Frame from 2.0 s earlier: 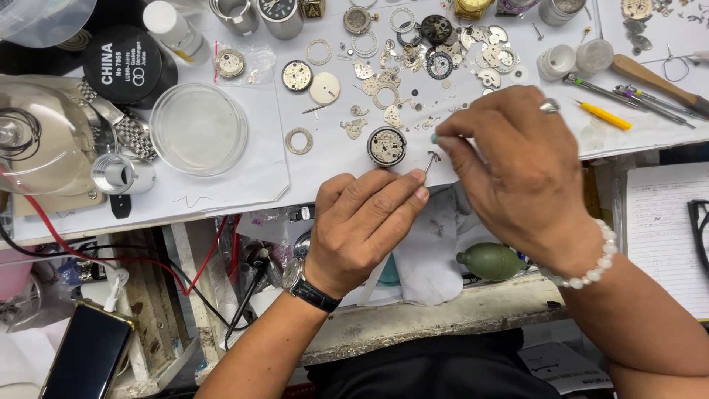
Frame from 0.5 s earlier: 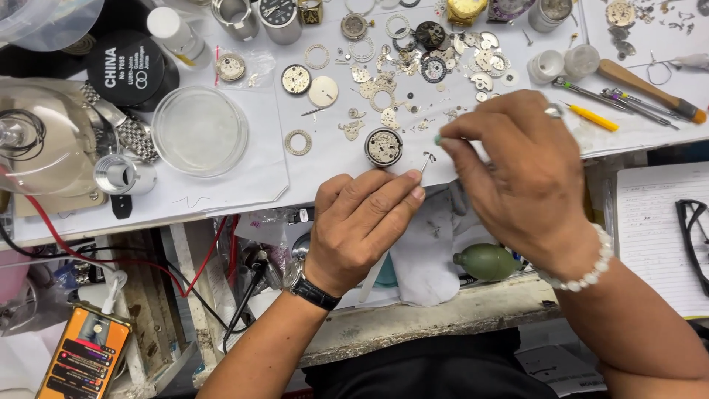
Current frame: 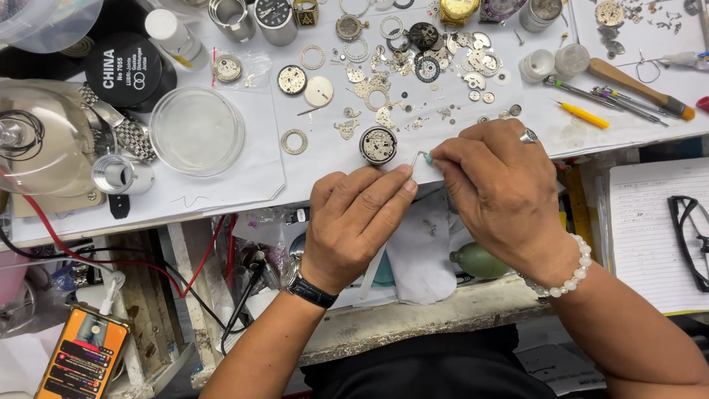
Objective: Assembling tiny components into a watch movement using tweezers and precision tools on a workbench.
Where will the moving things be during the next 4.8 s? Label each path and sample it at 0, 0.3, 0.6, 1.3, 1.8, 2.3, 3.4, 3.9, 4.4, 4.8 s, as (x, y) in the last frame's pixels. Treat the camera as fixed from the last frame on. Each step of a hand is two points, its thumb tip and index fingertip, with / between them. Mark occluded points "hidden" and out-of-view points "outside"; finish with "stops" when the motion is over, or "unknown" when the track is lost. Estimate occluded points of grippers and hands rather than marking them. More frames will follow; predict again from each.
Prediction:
steel tweezers: (384, 242) (384, 244) (383, 243) (382, 244) (383, 245) (387, 246) (386, 243) (374, 228) (392, 251) (387, 248)
teal cleaning putty: (429, 158) (429, 159) (428, 158) (423, 157) (432, 150) (430, 147) (471, 123) (502, 144) (433, 150) (440, 141)
tiny metal watch lever: (422, 154) (422, 155) (420, 154) hidden hidden (428, 159) (433, 164) (435, 156) (430, 153) (428, 154)
left hand: (398, 185)/(412, 186) (399, 187)/(413, 188) (402, 187)/(412, 191) (404, 191)/(409, 192) (398, 195)/(412, 194) (408, 192)/(420, 196) (426, 197)/(424, 189) (409, 190)/(405, 178) (403, 199)/(418, 197) (407, 198)/(412, 202)
right hand: (437, 154)/(444, 153) (437, 152)/(443, 152) (437, 154)/(442, 152) (425, 149)/(431, 150) (443, 146)/(447, 145) (444, 138)/(446, 144) (486, 116)/(488, 126) (520, 140)/(519, 148) (441, 143)/(444, 142) (447, 136)/(455, 134)

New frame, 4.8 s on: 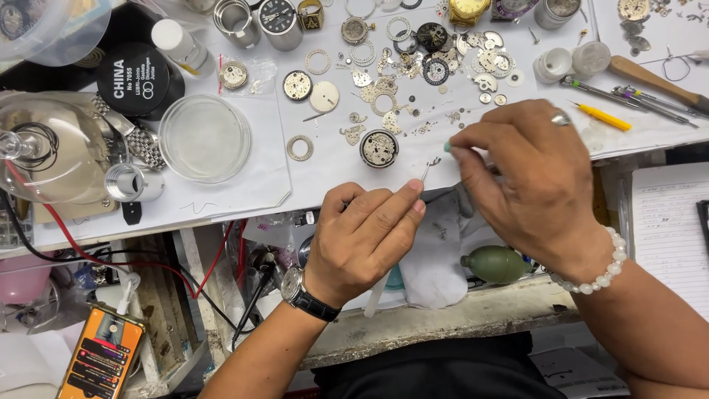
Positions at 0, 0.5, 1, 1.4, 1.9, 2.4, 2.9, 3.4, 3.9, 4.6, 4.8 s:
steel tweezers: (392, 257) (391, 261) (392, 263) (395, 268) (438, 253) (566, 264) (502, 245) (555, 224) (496, 211) (489, 211) (496, 213)
teal cleaning putty: (448, 146) (437, 155) (448, 148) (505, 132) (570, 115) stops
tiny metal watch lever: (434, 162) (432, 164) (438, 166) (444, 157) (444, 157) (444, 157) (444, 157) (444, 157) (392, 155) (386, 155) hidden
left hand: (413, 206)/(418, 210) (413, 208)/(415, 214) (415, 209)/(419, 213) (411, 214)/(418, 213) (432, 283)/(435, 259) (460, 251)/(429, 193) (409, 158)/(372, 105) (413, 169)/(369, 103) (394, 164)/(364, 100) stops
right hand: (454, 142)/(464, 140) (443, 147)/(449, 147) (458, 155)/(460, 152) (581, 133)/(568, 124) (596, 118)/(590, 81) (545, 256)/(511, 219) (479, 208)/(471, 205) (512, 197)/(531, 198) (466, 199)/(481, 188) (452, 200)/(468, 189) (460, 201)/(473, 188)

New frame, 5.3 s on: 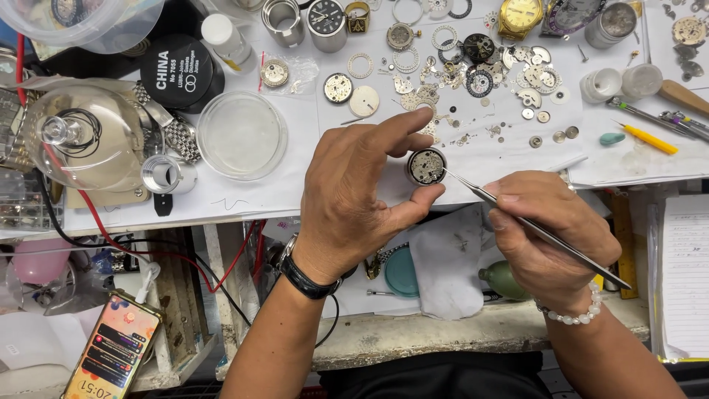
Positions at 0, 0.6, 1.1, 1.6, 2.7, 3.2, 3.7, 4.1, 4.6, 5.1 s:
steel tweezers: (534, 227) (532, 229) (531, 229) (529, 234) (541, 230) (579, 225) (556, 217) (553, 210) (551, 205) (572, 211)
left hand: (438, 177)/(420, 118) (441, 176)/(421, 118) (439, 175)/(422, 117) (440, 175)/(421, 118) (442, 177)/(424, 120) (454, 181)/(429, 112) (457, 177)/(422, 104) (453, 174)/(423, 106) (451, 171)/(428, 107) (447, 176)/(425, 114)
right hand: (494, 208)/(504, 200) (490, 205)/(498, 202) (487, 206)/(496, 203) (489, 204)/(492, 206) (500, 209)/(511, 205) (549, 196)/(561, 190) (527, 192)/(532, 182) (518, 184)/(533, 182) (520, 178)/(528, 174) (535, 185)/(551, 188)

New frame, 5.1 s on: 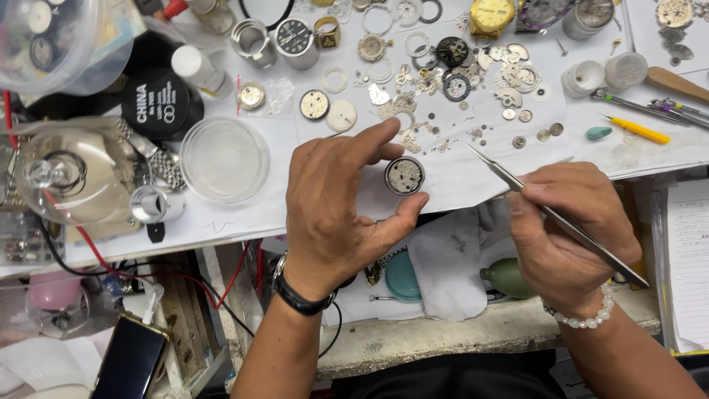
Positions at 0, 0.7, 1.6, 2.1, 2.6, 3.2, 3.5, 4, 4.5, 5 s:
steel tweezers: (554, 215) (505, 238) (510, 238) (508, 238) (508, 239) (508, 238) (509, 238) (514, 234) (509, 238) (508, 239)
right hand: (516, 190)/(531, 192) (472, 217)/(491, 218) (477, 218)/(497, 220) (476, 219)/(496, 219) (477, 220)/(497, 219) (477, 219)/(497, 219) (478, 217)/(496, 219) (484, 217)/(504, 219) (476, 217)/(497, 218) (477, 220)/(496, 219)

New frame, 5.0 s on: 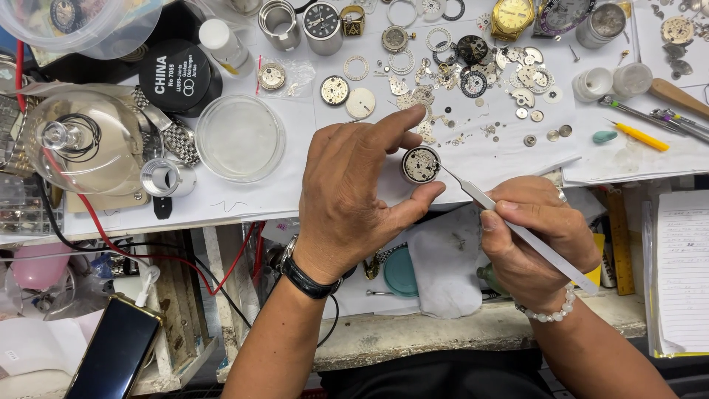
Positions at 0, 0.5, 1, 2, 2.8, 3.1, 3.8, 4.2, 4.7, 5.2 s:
steel tweezers: (518, 228) (518, 230) (529, 218) (455, 263) (430, 256) (431, 256) (558, 262) (547, 219) (539, 213) (544, 215)
left hand: (437, 176)/(414, 116) (438, 177)/(414, 117) (443, 187)/(400, 127) (437, 182)/(383, 136) (425, 187)/(395, 154) (424, 187)/(394, 157) (438, 182)/(407, 107) (435, 177)/(415, 107) (446, 175)/(415, 105) (446, 177)/(415, 107)
right hand: (488, 209)/(508, 209) (486, 210)/(508, 212) (512, 211)/(531, 202) (422, 257)/(419, 245) (403, 249)/(394, 245) (402, 250)/(394, 246) (525, 244)/(534, 237) (506, 194)/(519, 185) (508, 193)/(520, 189) (506, 188)/(517, 187)

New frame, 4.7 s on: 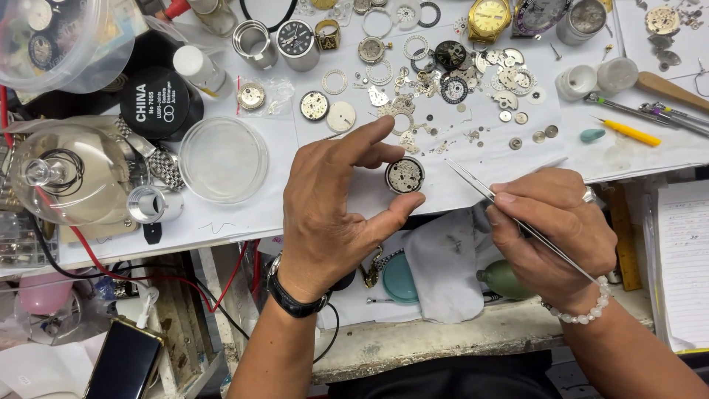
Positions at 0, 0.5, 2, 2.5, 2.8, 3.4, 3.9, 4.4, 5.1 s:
steel tweezers: (523, 224) (528, 226) (492, 240) (492, 240) (494, 242) (516, 235) (563, 187) (557, 199) (556, 209)
right hand: (492, 203)/(502, 201) (488, 199)/(499, 198) (469, 224)/(470, 224) (468, 225)/(470, 224) (468, 225)/(471, 224) (482, 219)/(495, 213) (513, 192)/(515, 177) (500, 202)/(503, 184) (497, 204)/(496, 193)

